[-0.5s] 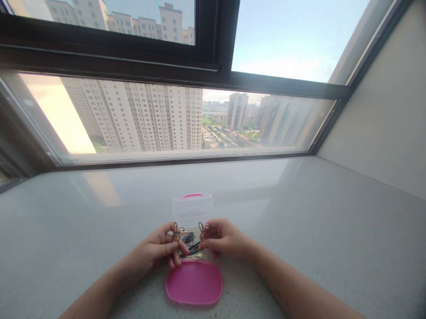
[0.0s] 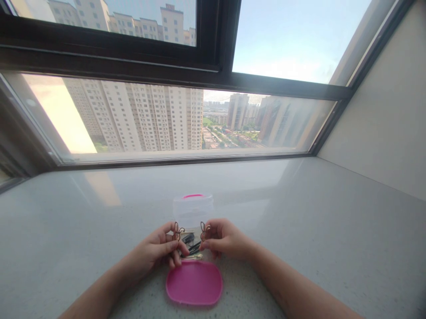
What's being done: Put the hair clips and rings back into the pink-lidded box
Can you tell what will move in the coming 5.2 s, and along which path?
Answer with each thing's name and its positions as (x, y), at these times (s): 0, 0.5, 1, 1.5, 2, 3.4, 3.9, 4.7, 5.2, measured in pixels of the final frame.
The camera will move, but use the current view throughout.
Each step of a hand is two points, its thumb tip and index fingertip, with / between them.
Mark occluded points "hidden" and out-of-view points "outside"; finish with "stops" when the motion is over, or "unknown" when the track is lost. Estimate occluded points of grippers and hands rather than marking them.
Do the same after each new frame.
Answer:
gold bow-shaped hair clip: (178, 232) (179, 232) (175, 232) (172, 239) (174, 238) (176, 239) (177, 236) stops
left hand: (182, 243)/(181, 238) (183, 243)/(180, 238) (181, 244)/(181, 237) (175, 254)/(178, 244) (179, 259)/(178, 248) (182, 258)/(182, 244) (182, 254)/(180, 246) (183, 256)/(182, 245) (182, 248)/(181, 241)
right hand: (203, 248)/(204, 239) (202, 250)/(204, 240) (201, 254)/(204, 240) (204, 255)/(200, 231) (205, 252)/(208, 241) (204, 253)/(208, 240) (203, 252)/(208, 238) (204, 250)/(205, 233) (203, 250)/(204, 234)

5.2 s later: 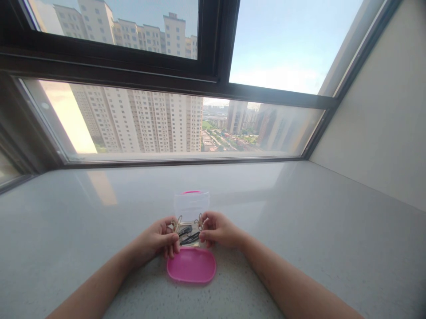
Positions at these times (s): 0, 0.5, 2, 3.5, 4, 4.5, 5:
left hand: (181, 236)/(180, 232) (181, 238)/(181, 232) (182, 241)/(182, 231) (182, 236)/(181, 230) (182, 236)/(180, 233) (180, 228)/(180, 232) (179, 229)/(181, 233)
right hand: (200, 238)/(201, 226) (199, 237)/(202, 227) (198, 239)/(202, 228) (198, 236)/(201, 227) (198, 235)/(201, 227) (200, 226)/(202, 230) (200, 224)/(201, 229)

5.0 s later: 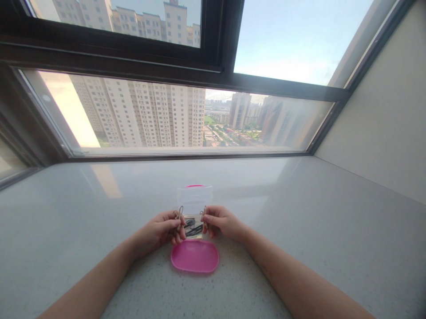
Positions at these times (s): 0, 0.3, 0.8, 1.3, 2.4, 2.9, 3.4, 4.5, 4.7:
left hand: (182, 222)/(184, 225) (182, 224)/(184, 224) (181, 228)/(186, 223) stops
right hand: (203, 217)/(204, 222) (204, 216)/(203, 221) (203, 222)/(203, 222) (203, 228)/(203, 222) stops

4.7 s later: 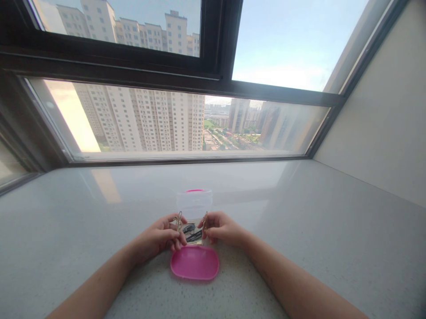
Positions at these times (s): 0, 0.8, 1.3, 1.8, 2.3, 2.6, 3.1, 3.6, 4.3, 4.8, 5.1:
left hand: (183, 236)/(186, 225) (181, 237)/(185, 229) (182, 237)/(185, 230) (182, 238)/(184, 232) (184, 240)/(184, 235) (184, 240)/(182, 236) (184, 238)/(183, 234) (185, 237)/(184, 235) (184, 231)/(181, 232) (185, 232)/(182, 234) (186, 235)/(184, 237)

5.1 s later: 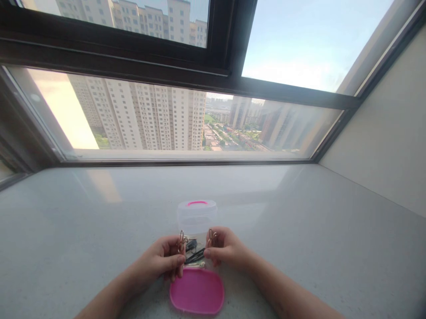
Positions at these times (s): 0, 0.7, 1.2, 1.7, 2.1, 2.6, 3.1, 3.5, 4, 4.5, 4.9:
gold bow-shaped hair clip: (182, 241) (185, 236) (184, 234) (183, 235) (184, 235) (165, 239) (165, 250) (166, 248) (169, 244) (171, 245) (173, 247)
gold bow-shaped hair clip: (210, 238) (209, 236) (210, 236) (206, 235) (212, 226) (218, 231) (228, 249) (234, 253) (236, 253) (230, 254) (231, 257)
left hand: (188, 259)/(185, 258) (186, 249)/(183, 252) (184, 249)/(182, 252) (186, 253)/(183, 251) (191, 252)/(185, 250) (176, 249)/(174, 247) (173, 260)/(172, 261) (175, 260)/(174, 259) (175, 256)/(174, 257) (178, 258)/(178, 253) (183, 260)/(180, 261)
right hand: (205, 256)/(210, 248) (203, 249)/(205, 249) (204, 251)/(205, 248) (203, 248)/(204, 249) (205, 236)/(206, 238) (210, 238)/(209, 241) (219, 260)/(216, 259) (226, 262)/(220, 259) (229, 265)/(222, 259) (226, 268)/(222, 258) (224, 271)/(222, 262)

